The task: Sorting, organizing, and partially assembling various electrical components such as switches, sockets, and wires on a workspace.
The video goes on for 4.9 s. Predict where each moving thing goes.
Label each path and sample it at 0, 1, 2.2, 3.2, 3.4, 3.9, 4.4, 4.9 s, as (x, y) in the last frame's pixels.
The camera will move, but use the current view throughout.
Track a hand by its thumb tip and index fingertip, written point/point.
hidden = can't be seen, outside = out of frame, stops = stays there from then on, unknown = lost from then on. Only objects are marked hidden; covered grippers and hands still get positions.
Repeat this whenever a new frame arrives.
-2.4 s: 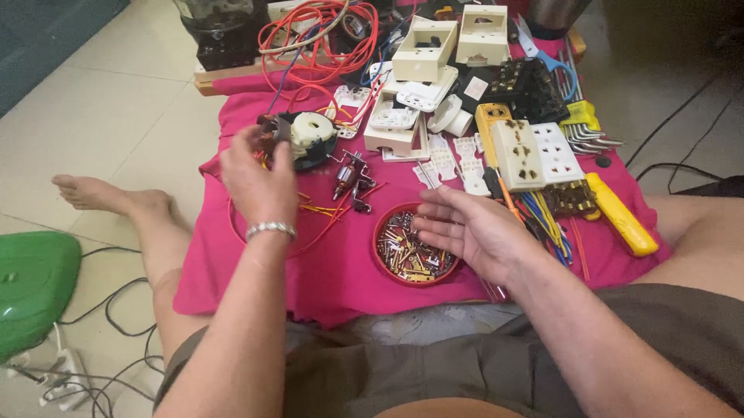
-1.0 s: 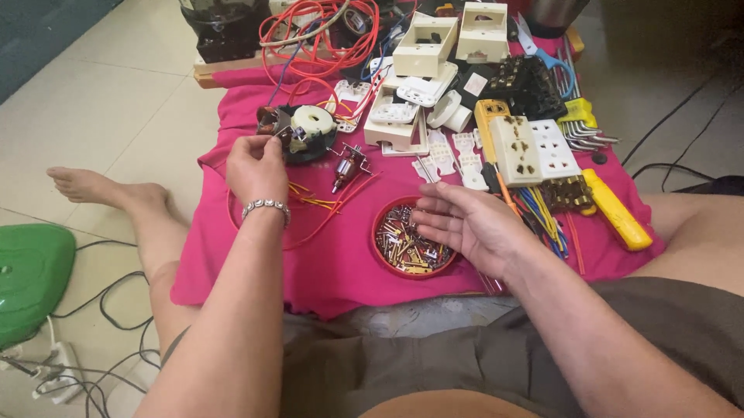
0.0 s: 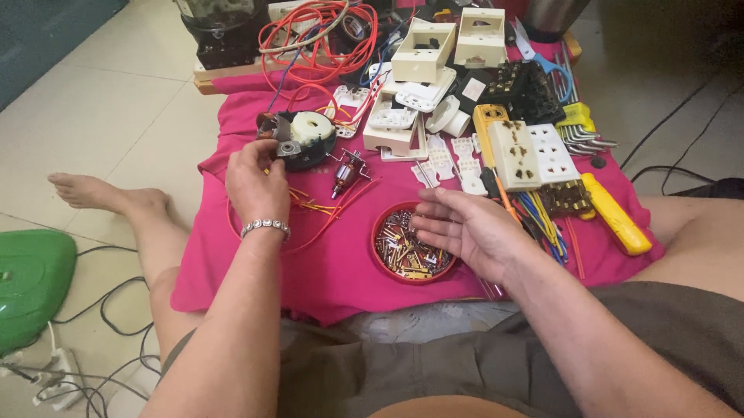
black and cream motor assembly with wires: (300, 137) (299, 136) (297, 135) (306, 136) (307, 134) (298, 124) (297, 118) (301, 135)
left hand: (281, 167)/(276, 148) (292, 159)/(275, 152) (292, 161)/(274, 157) (298, 126)/(280, 119) (302, 132)/(286, 121) (331, 125)/(320, 100) (330, 116)/(316, 109) (280, 97)/(267, 96)

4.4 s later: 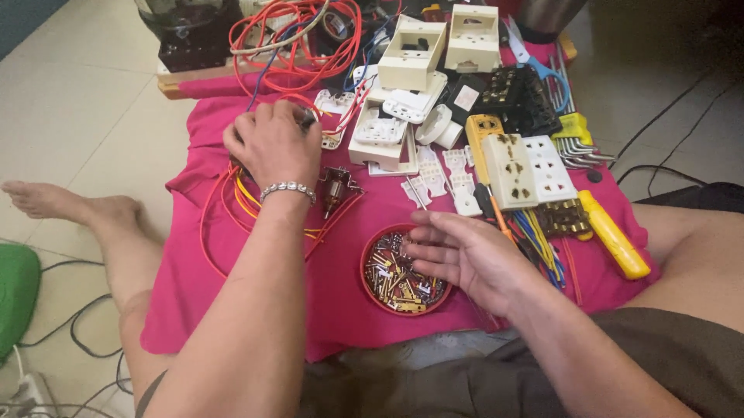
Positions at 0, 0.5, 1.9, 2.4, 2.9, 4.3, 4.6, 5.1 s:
black and cream motor assembly with wires: (279, 130) (283, 148) (275, 155) stops
small copper motor rotor: (334, 188) (334, 188) (335, 183) (319, 187) (330, 165) (330, 177) stops
blue-handled screwdriver: hidden hidden hidden hidden hidden (483, 267) (479, 244) (478, 244)
left hand: (315, 126)/(300, 120) (258, 107)/(245, 105) (338, 201)/(320, 191) (320, 199)/(314, 183) (339, 181)/(314, 175) (368, 258)/(378, 242) stops
right hand: (436, 215)/(416, 214) (435, 215)/(416, 213) (437, 221)/(419, 216) (436, 220)/(418, 216) (438, 221)/(420, 215) (478, 255)/(479, 247) (474, 263)/(487, 243) (469, 258)/(484, 241)

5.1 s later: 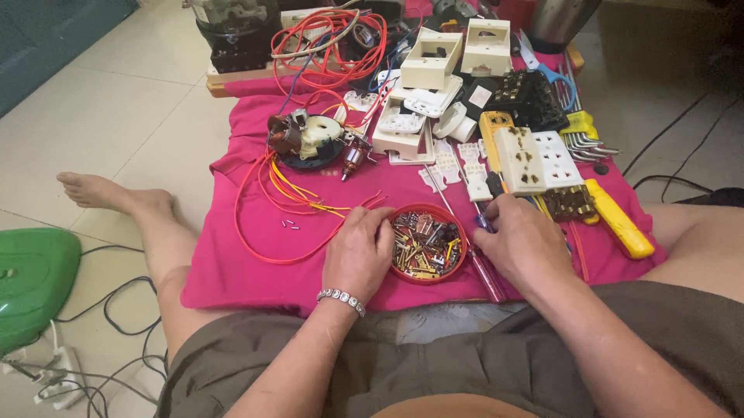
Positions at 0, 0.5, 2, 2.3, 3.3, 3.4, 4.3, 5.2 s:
blue-handled screwdriver: (485, 223) (480, 217) (485, 215) (480, 209) (480, 206) (480, 206) (484, 218) (472, 240)
red-handled screwdriver: (480, 266) (480, 266) (480, 266) (480, 266) (477, 248) (475, 246) (493, 220) (495, 250)
right hand: (476, 233)/(491, 221) (477, 227)/(488, 208) (482, 226)/(483, 211) (481, 226)/(481, 211) (463, 262)/(470, 237) (463, 257)/(471, 237) (489, 232)/(498, 223) (539, 212)/(543, 215)

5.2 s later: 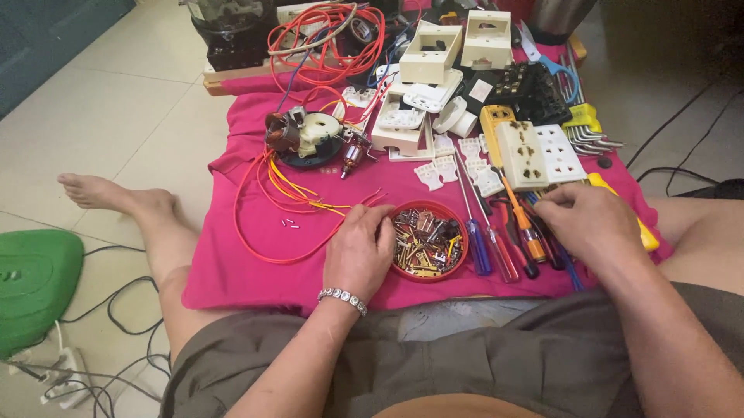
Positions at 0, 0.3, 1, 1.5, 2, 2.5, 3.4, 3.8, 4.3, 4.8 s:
red bowl of screws and metal parts: (427, 240) (427, 240) (427, 240) (427, 240) (423, 239) (411, 215) (411, 214) (413, 217) (418, 221) (430, 219)
orange-handled screwdriver: (525, 228) (523, 229) (539, 230) (534, 231) (527, 231) (525, 229) (525, 232) (526, 235) (524, 235) (517, 213)
left hand: (384, 223)/(386, 211) (385, 224)/(387, 212) (386, 224)/(387, 210) (386, 225)/(387, 211) (382, 224)/(385, 212) (369, 217)/(368, 198) (371, 218)/(369, 197) (372, 221)/(369, 198) (382, 219)/(377, 200) (392, 226)/(398, 203)
right hand: (544, 208)/(548, 211) (515, 227)/(534, 225) (536, 227)/(547, 227) (534, 216)/(544, 213) (531, 210)/(538, 209) (525, 210)/(530, 214) (522, 214)/(526, 217) (522, 214)/(524, 218) (520, 213)/(523, 216) (478, 233)/(477, 218)

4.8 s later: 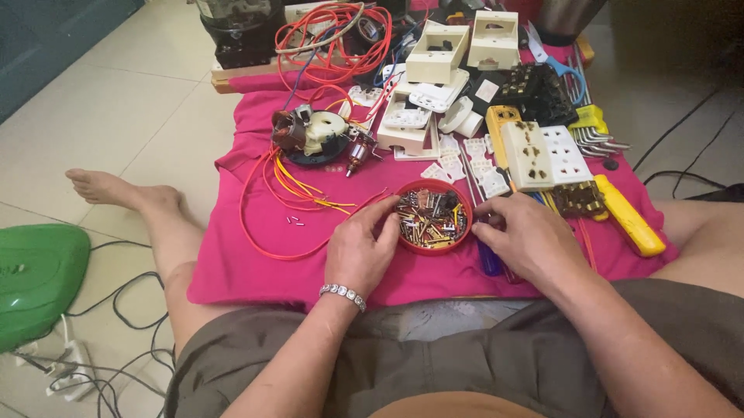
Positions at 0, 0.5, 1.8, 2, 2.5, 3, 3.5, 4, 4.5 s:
cream socket strip with scorched holes: (529, 154) (529, 154) (529, 154) (529, 154) (529, 154) (529, 154) (529, 154) (519, 144) (544, 132)
left hand: (393, 223)/(399, 200) (393, 227)/(398, 205) (391, 227)/(397, 206) (391, 227)/(399, 206) (392, 226)/(399, 205) (392, 228)/(399, 208) (389, 220)/(384, 194) (394, 218)/(389, 201) (396, 218)/(390, 203)
right hand: (479, 230)/(478, 216) (467, 227)/(473, 199) (466, 226)/(469, 207) (466, 226)/(469, 208) (469, 226)/(469, 206) (470, 228)/(471, 209) (536, 171)/(558, 171) (513, 161)/(554, 149) (542, 136)/(580, 137)

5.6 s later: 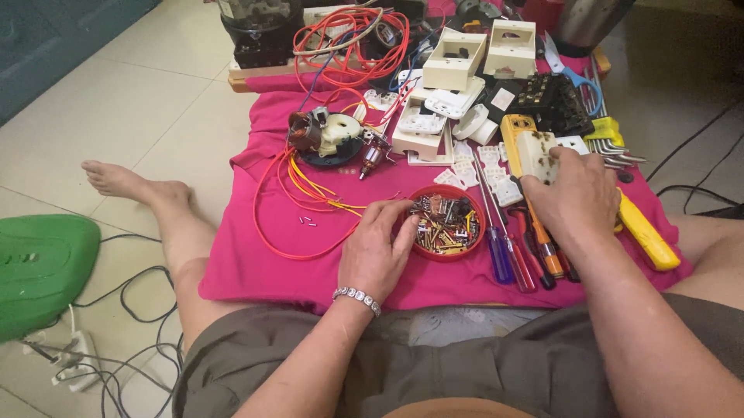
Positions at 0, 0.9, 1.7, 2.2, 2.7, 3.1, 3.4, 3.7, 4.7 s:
blue-handled screwdriver: (498, 244) (498, 244) (498, 244) (498, 244) (498, 244) (498, 244) (498, 244) (498, 244) (529, 257)
red-handled screwdriver: (517, 255) (517, 255) (517, 255) (517, 255) (517, 255) (517, 255) (517, 255) (517, 255) (533, 224)
dark socket block with brass contacts: (597, 210) (597, 210) (597, 210) (589, 214) (572, 185) (480, 153) stops
right hand: (530, 179)/(556, 152) (475, 200)/(468, 198) (596, 194)/(627, 194) (583, 198)/(610, 202) (578, 168)/(575, 165) (487, 150)/(492, 136) (515, 150)/(518, 136) (544, 211)/(543, 209) (501, 243)/(513, 238)

